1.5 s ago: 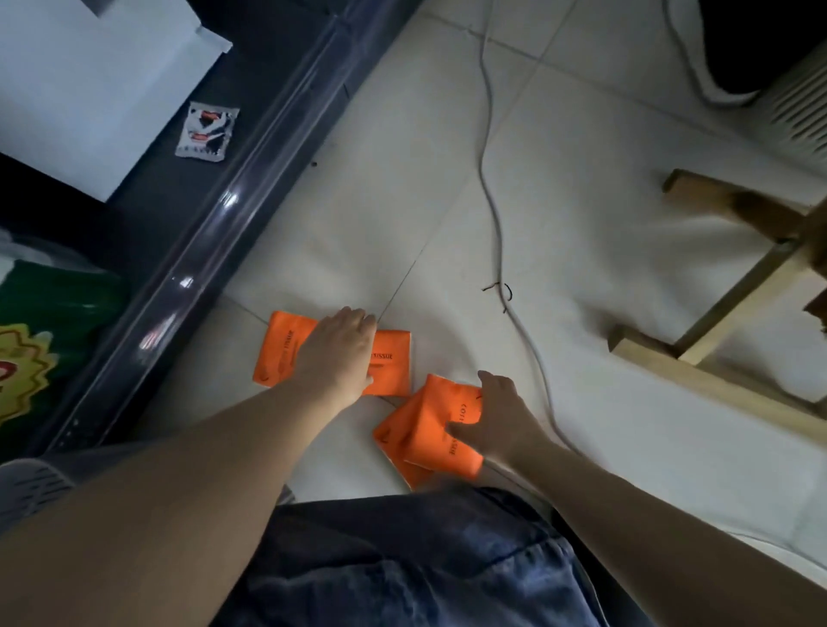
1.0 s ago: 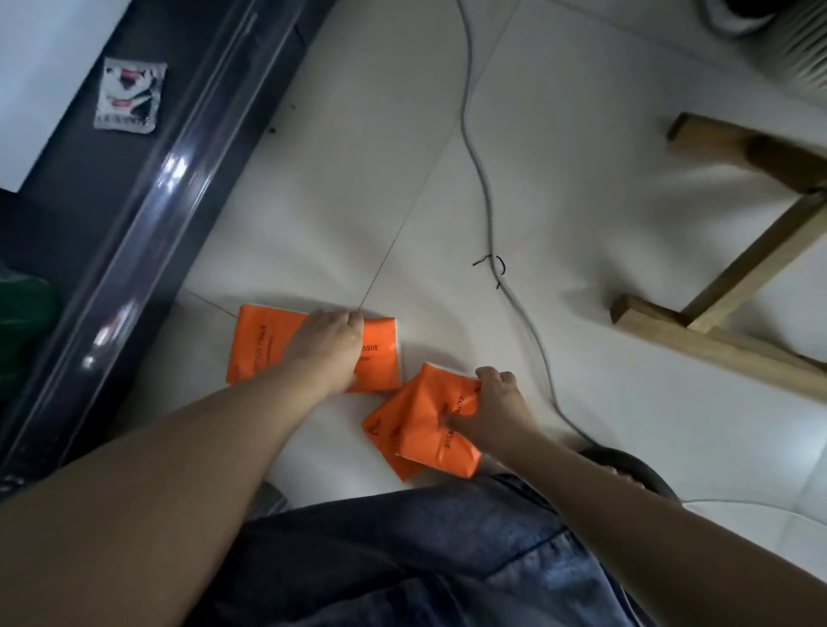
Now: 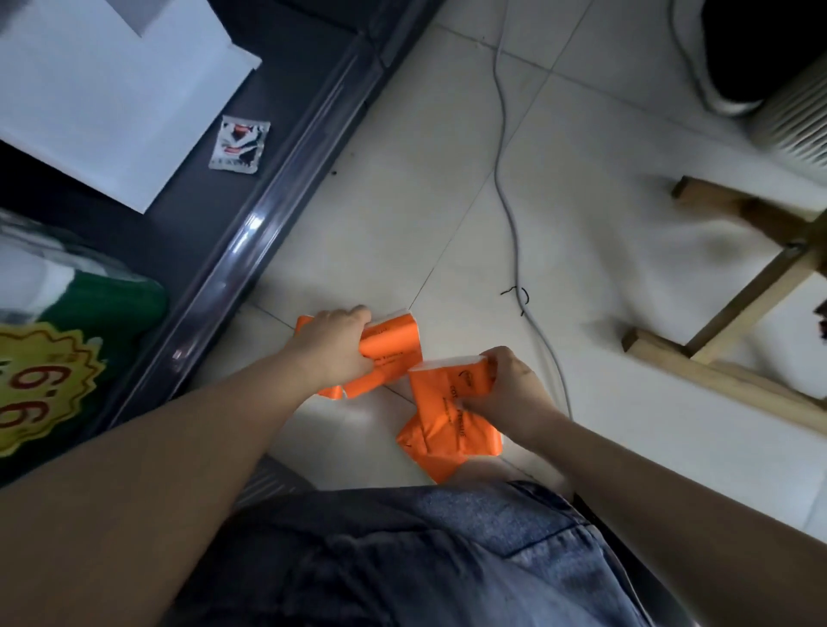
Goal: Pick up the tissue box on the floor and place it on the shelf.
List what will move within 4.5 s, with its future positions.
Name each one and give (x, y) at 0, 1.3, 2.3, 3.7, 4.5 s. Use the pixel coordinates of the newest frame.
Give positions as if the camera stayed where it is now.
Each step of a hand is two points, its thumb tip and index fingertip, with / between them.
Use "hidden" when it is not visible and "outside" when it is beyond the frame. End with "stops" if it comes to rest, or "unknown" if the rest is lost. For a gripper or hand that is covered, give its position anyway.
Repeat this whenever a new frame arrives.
orange tissue pack: (381, 353) hidden hidden outside hidden
orange tissue pack: (456, 407) hidden hidden outside outside

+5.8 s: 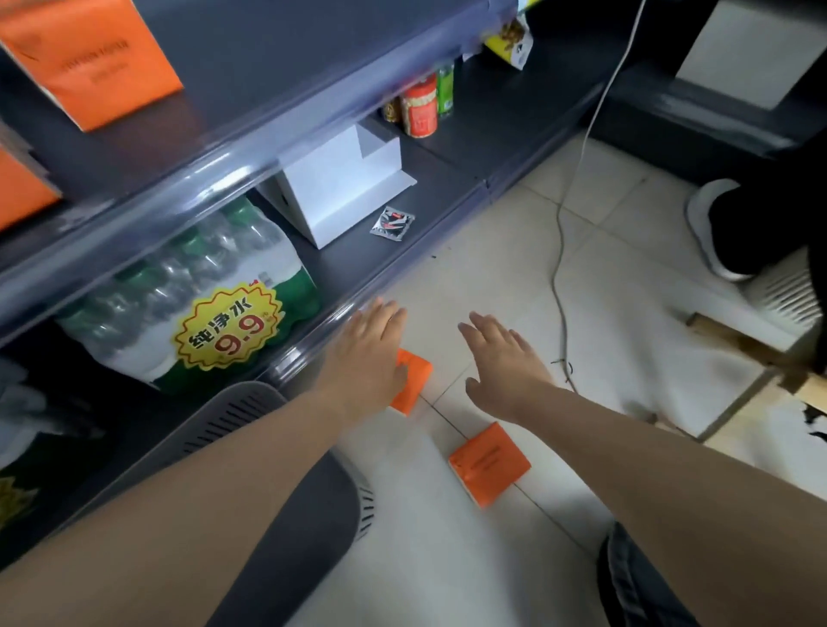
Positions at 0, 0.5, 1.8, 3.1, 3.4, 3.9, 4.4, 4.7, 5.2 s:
orange tissue pack: (404, 380) (404, 380) (419, 398) (251, 273) (141, 207) (16, 77) outside (57, 11) (64, 16)
orange tissue pack: (490, 463) (490, 463) (478, 471) (277, 291) (130, 210) outside (58, 28) (72, 49) (87, 64)
left hand: (401, 354)/(401, 298) (407, 387)/(394, 345) (403, 410)/(390, 396) (245, 224)/(271, 244) (135, 205)/(143, 194) outside (33, 11)/(12, 9) (74, 61)/(31, 26) (66, 44)/(40, 36)
right hand: (469, 374)/(461, 315) (495, 451)/(462, 408) (495, 444)/(481, 439) (305, 288)/(294, 241) (185, 212)/(188, 142) (108, 75)/(121, 80) (136, 42)/(126, 17) (116, 52)/(109, 19) (117, 51)/(126, 45)

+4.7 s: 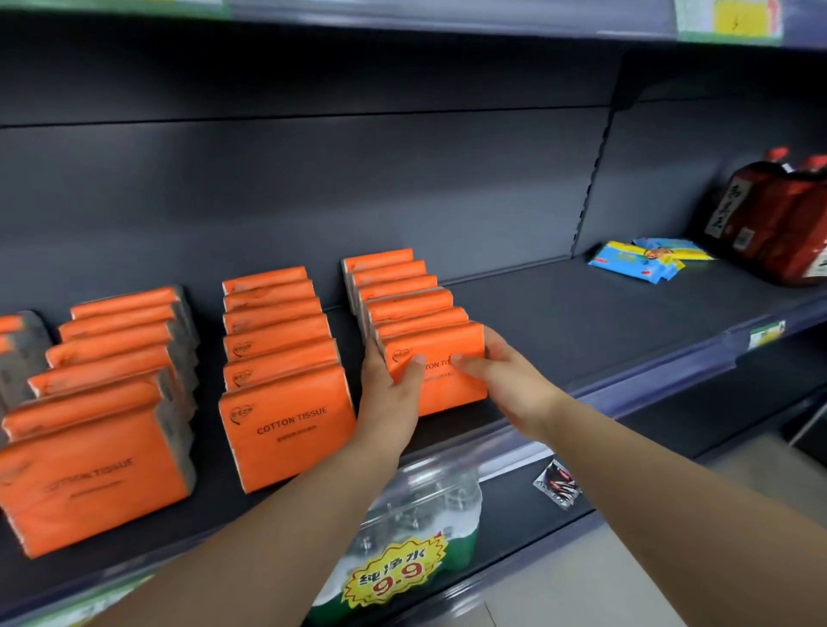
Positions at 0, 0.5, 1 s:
left hand: (418, 355)/(398, 323) (418, 344)/(396, 324) (414, 345)/(393, 339)

